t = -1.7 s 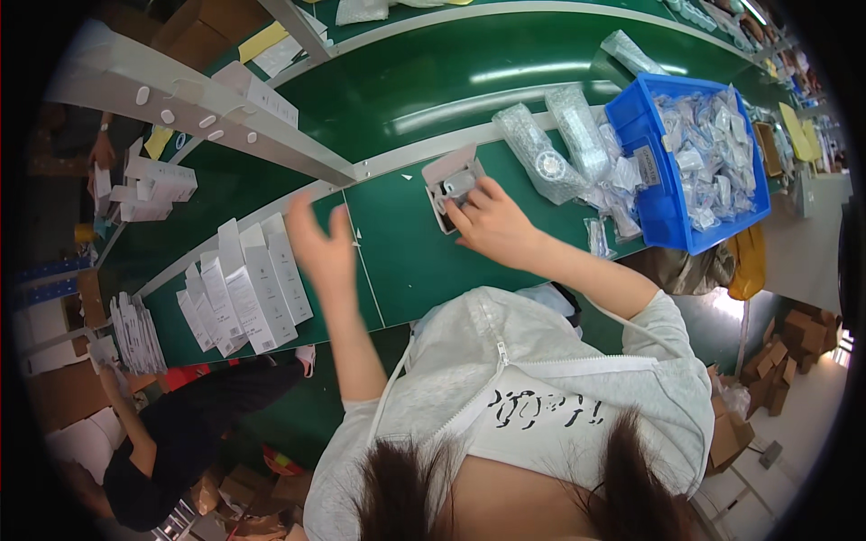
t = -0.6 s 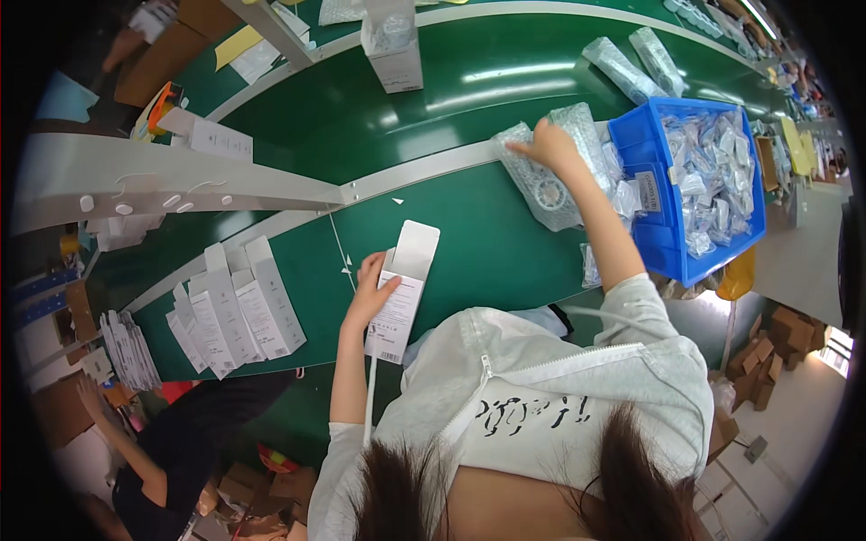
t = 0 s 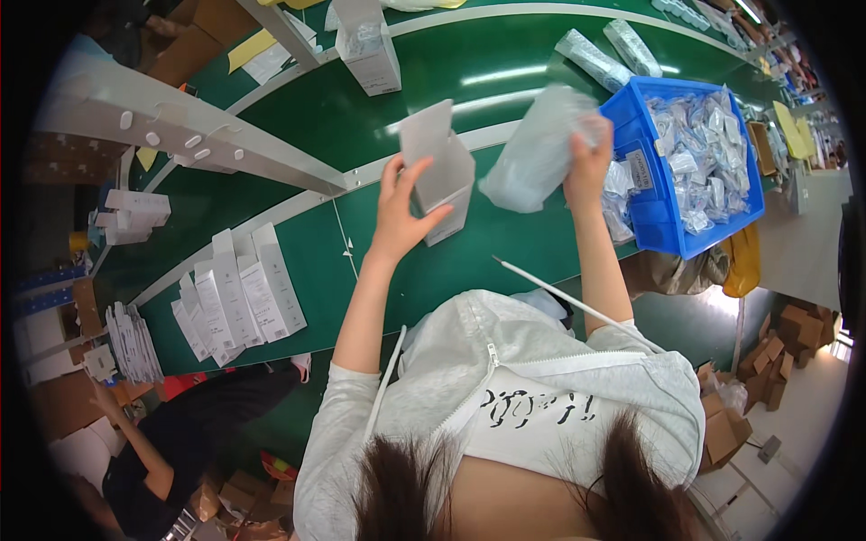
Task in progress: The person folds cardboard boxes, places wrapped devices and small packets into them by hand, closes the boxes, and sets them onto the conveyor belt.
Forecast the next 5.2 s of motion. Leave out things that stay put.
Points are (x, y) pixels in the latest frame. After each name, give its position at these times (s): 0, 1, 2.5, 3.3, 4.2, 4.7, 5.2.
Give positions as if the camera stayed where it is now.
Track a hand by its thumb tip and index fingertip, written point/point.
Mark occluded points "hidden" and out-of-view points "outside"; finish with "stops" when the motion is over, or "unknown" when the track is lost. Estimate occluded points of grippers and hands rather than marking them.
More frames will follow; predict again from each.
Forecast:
white cardboard box: (440, 176) (438, 203) (423, 67) (276, 105) stops
white cardboard box: (275, 284) (275, 284) (275, 291) (434, 236) (475, 179) (454, 214) (436, 220)
bubble-wrapped handheld fan: (537, 151) (444, 204) hidden hidden hidden hidden hidden
bubble-wrapped handheld fan: (567, 130) (567, 130) (567, 130) (568, 139) (572, 170) (468, 188) (438, 216)
left hand: (442, 210)/(422, 158) (456, 232)/(410, 226) (258, 314)/(220, 304) (415, 291)/(403, 248) (475, 218)/(458, 178) (474, 234)/(432, 222) (447, 247)/(411, 228)
right hand: (555, 141)/(568, 108) (555, 214)/(571, 190) (432, 102)/(434, 105) (557, 132)/(577, 121) (613, 146)/(615, 116) (480, 215)/(477, 175) (616, 190)/(618, 180)

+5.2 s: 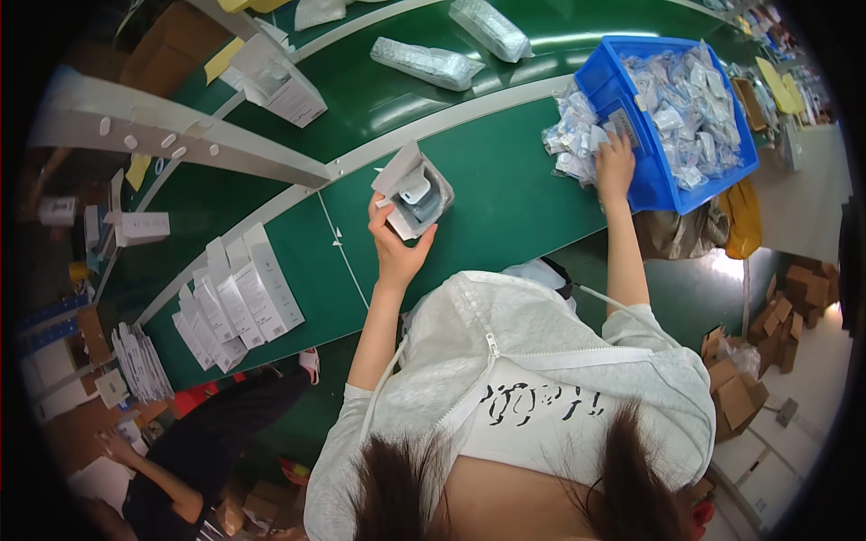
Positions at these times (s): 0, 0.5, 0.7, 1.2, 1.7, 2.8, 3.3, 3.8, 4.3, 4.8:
white cardboard box: (414, 193) (404, 193) (389, 196) (340, 33) (327, 9) (298, 31) stops
white cardboard box: (269, 284) (269, 284) (269, 284) (269, 286) (351, 268) (407, 180) (397, 194) (409, 174) (410, 168) (401, 170)
bubble-wrapped handheld fan: (490, 27) (490, 27) (490, 27) (490, 27) (490, 27) (435, 105) (418, 128) (420, 175) stops
small clear accessory packet: (609, 142) (430, 207) (407, 207) hidden hidden hidden hidden hidden hidden hidden
small clear accessory packet: hidden hidden hidden hidden hidden hidden hidden (581, 126) (566, 111) (419, 187)
left hand: (433, 224)/(394, 207) (402, 205)/(398, 204) (394, 206)/(389, 205) (290, 305)/(260, 277) (341, 265)/(311, 247) (432, 185)/(389, 169) (418, 198)/(367, 204) (438, 208)/(387, 202) (422, 195)/(407, 188) (375, 192)/(366, 182)
right hand: (603, 153)/(603, 143) (449, 195)/(436, 190) (426, 215)/(410, 207) (409, 55)/(392, 46) (369, 37)/(352, 30) (431, 102)/(479, 65) (405, 142)/(434, 93) (566, 129)/(584, 118) (553, 123)/(558, 123) (437, 196)/(434, 192)

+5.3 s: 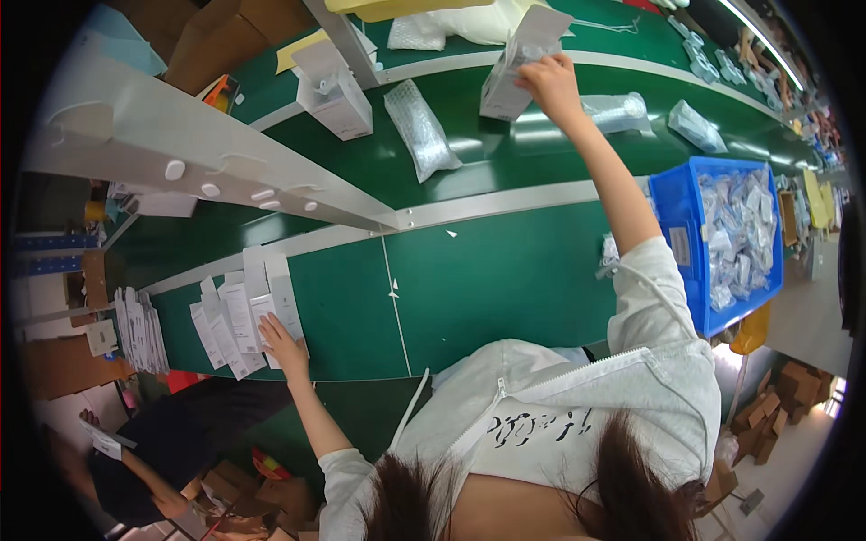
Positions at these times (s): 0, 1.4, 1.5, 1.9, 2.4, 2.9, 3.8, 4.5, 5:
white cardboard box: (521, 68) (510, 154) stops
white cardboard box: (281, 308) (495, 262) (493, 258) (500, 246) (495, 243) (494, 236) (540, 45) (413, 55) (413, 55)
white cardboard box: (244, 314) (244, 314) (244, 314) (244, 314) (244, 314) (244, 314) (254, 300) (330, 319) (474, 272)
bubble-wrapped handheld fan: (421, 130) (573, 211) (575, 214) (518, 260) (513, 270) hidden hidden hidden hidden
bubble-wrapped handheld fan: (616, 114) (616, 114) (616, 114) (616, 114) (616, 114) (616, 114) (616, 114) (475, 127) (590, 203)
small clear accessory packet: hidden hidden hidden (623, 258) (600, 242) (501, 292) hidden hidden hidden
left hand: (297, 338)/(270, 316) (511, 282)/(490, 244) (514, 283)/(490, 247) (518, 292)/(485, 271) (507, 286)/(496, 267) (488, 266)/(481, 265) (267, 330)/(239, 306) (323, 321)/(298, 306) (471, 306)/(445, 251)
right hand: (522, 84)/(523, 81) (597, 199)/(619, 185) (589, 203)/(618, 193) (547, 255)/(559, 230) (598, 243)/(606, 234) (513, 282)/(512, 271) (543, 46)/(541, 39) (479, 142)/(451, 116) (608, 189)/(606, 163)

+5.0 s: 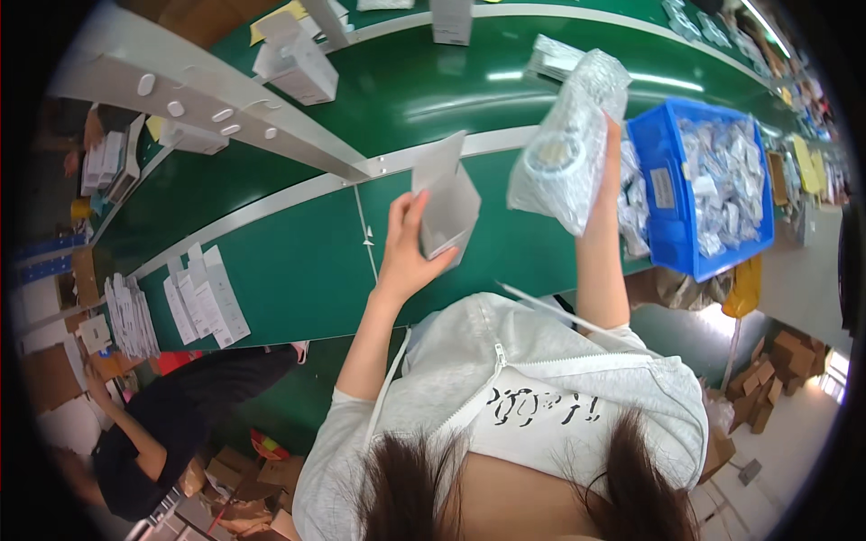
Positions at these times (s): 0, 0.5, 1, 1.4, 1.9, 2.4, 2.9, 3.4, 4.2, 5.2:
white cardboard box: (447, 203) (517, 231) (507, 197) (516, 198) (472, 221) (500, 125) (546, 0) (521, 9) (458, 38) (458, 38)
white cardboard box: (222, 298) (222, 298) (222, 298) (222, 298) (222, 298) (222, 298) (222, 298) (222, 298) (365, 260) (408, 241)
white cardboard box: (200, 298) (200, 298) (200, 298) (200, 298) (200, 298) (200, 298) (200, 298) (200, 298) (317, 255) (328, 249)
white cardboard box: (180, 308) (180, 308) (180, 308) (180, 308) (180, 308) (180, 308) (188, 307) (189, 305) (283, 262) (284, 266)
bubble-wrapped handheld fan: (568, 142) (581, 163) (506, 205) (511, 203) hidden hidden hidden hidden hidden hidden
bubble-wrapped handheld fan: (555, 58) (555, 58) (555, 58) (555, 58) (555, 58) (555, 58) (555, 58) (555, 58) (458, 83) (485, 225)
small clear accessory packet: hidden hidden (619, 160) (618, 154) (487, 196) hidden hidden hidden hidden hidden
left hand: (449, 248)/(418, 189) (509, 241)/(482, 194) (490, 227)/(451, 197) (486, 213)/(475, 196) (470, 194)/(467, 187) (343, 247)/(326, 229) (189, 294)/(177, 307) (205, 300)/(189, 313) (310, 271)/(273, 270) (422, 255)/(400, 217)
right hand: (584, 122)/(583, 101) (556, 161)/(598, 139) (611, 176)/(625, 165) (614, 165)/(612, 156) (493, 228)/(484, 217) (576, 107)/(582, 101) (592, 20)/(592, 15) (544, 26)/(538, 14) (440, 95)/(420, 62) (490, 210)/(486, 188)

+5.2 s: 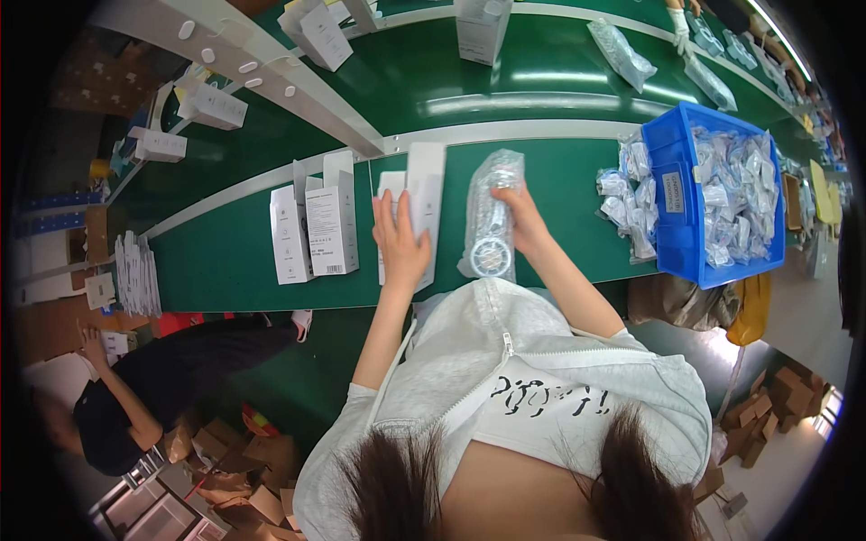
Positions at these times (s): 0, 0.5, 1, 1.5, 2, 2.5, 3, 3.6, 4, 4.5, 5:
white cardboard box: (413, 216) (476, 195) (504, 203) (478, 165) (464, 170) (464, 167) outside (336, 39) stops
white cardboard box: (332, 219) (332, 219) (332, 219) (332, 219) (332, 219) (329, 214) (395, 224) (394, 249) (413, 212) (475, 180) (462, 195)
bubble-wrapped handheld fan: (492, 214) (526, 198) (540, 140) (469, 174) hidden hidden hidden hidden hidden hidden hidden
bubble-wrapped handheld fan: (621, 54) (621, 54) (621, 54) (621, 54) (621, 54) (621, 54) (621, 54) (519, 51) (545, 73) (547, 118) (485, 134)
small clear accessory packet: hidden hidden (629, 186) (610, 182) (501, 168) (466, 182) (457, 21) hidden hidden hidden hidden
left hand: (426, 233)/(407, 193) (465, 209)/(449, 150) (504, 214)/(470, 174) (477, 209)/(445, 182) (449, 186)/(442, 180) (370, 203)/(338, 175) (404, 267)/(381, 228) (403, 240)/(380, 212) (425, 218)/(404, 177) (488, 186)/(455, 143) (498, 188)/(463, 175)
right hand: (496, 193)/(495, 174) (534, 178)/(543, 137) (564, 125)/(610, 111) (608, 190)/(620, 179) (530, 161)/(519, 154) (479, 221)/(480, 147) (460, 54)/(475, 6) (515, 52)/(533, 25) (552, 66)/(572, 29) (595, 101)/(602, 90) (477, 155)/(488, 138)

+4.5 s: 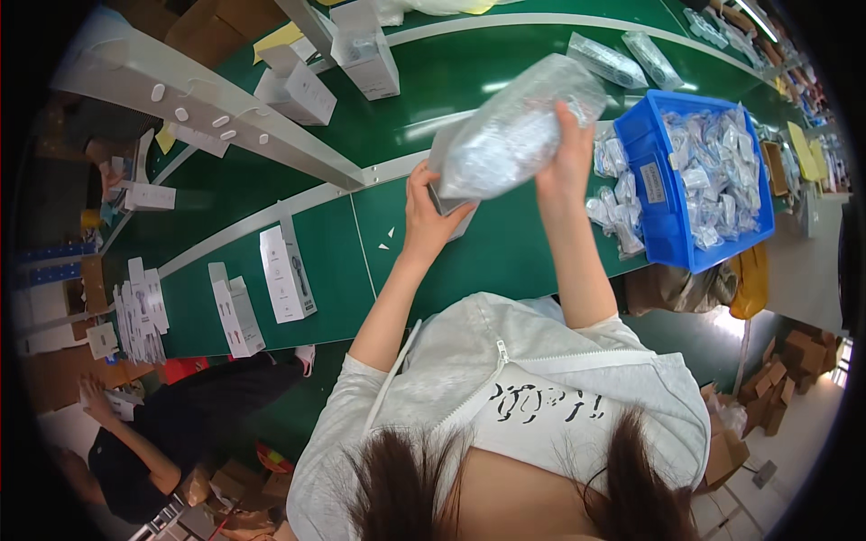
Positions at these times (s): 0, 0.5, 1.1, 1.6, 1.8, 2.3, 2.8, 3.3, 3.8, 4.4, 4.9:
white cardboard box: (453, 203) (443, 218) (464, 194) (467, 192) (465, 193) (462, 192) (430, 41) (372, 34) stops
white cardboard box: (287, 270) (287, 270) (287, 270) (287, 270) (287, 270) (287, 270) (298, 273) (331, 272) (362, 263) (456, 190) (457, 199)
bubble-wrapped handheld fan: (517, 131) (456, 164) (484, 206) (477, 202) (473, 203) hidden hidden hidden hidden hidden hidden
bubble-wrapped handheld fan: (606, 61) (606, 61) (606, 61) (606, 61) (606, 61) (606, 61) (606, 61) (606, 61) (509, 71) (521, 130) (488, 170)
small clear accessory packet: hidden hidden (605, 218) (588, 205) (524, 206) (465, 199) hidden hidden hidden hidden hidden
left hand: (468, 206)/(431, 168) (479, 206)/(442, 198) (480, 220)/(434, 209) (459, 214)/(449, 205) (445, 202)/(439, 201) (413, 202)/(390, 172) (291, 280)/(269, 282) (319, 265)/(293, 250) (368, 281)/(331, 232) (476, 212)/(452, 177) (482, 216)/(438, 201)
right hand: (561, 108)/(568, 95) (451, 178)/(459, 161) (515, 198)/(526, 190) (583, 205)/(582, 198) (546, 191)/(547, 186) (479, 224)/(472, 218) (444, 62)/(437, 60) (462, 33)/(449, 15) (504, 77)/(493, 47) (546, 111)/(574, 97) (496, 183)/(506, 143)

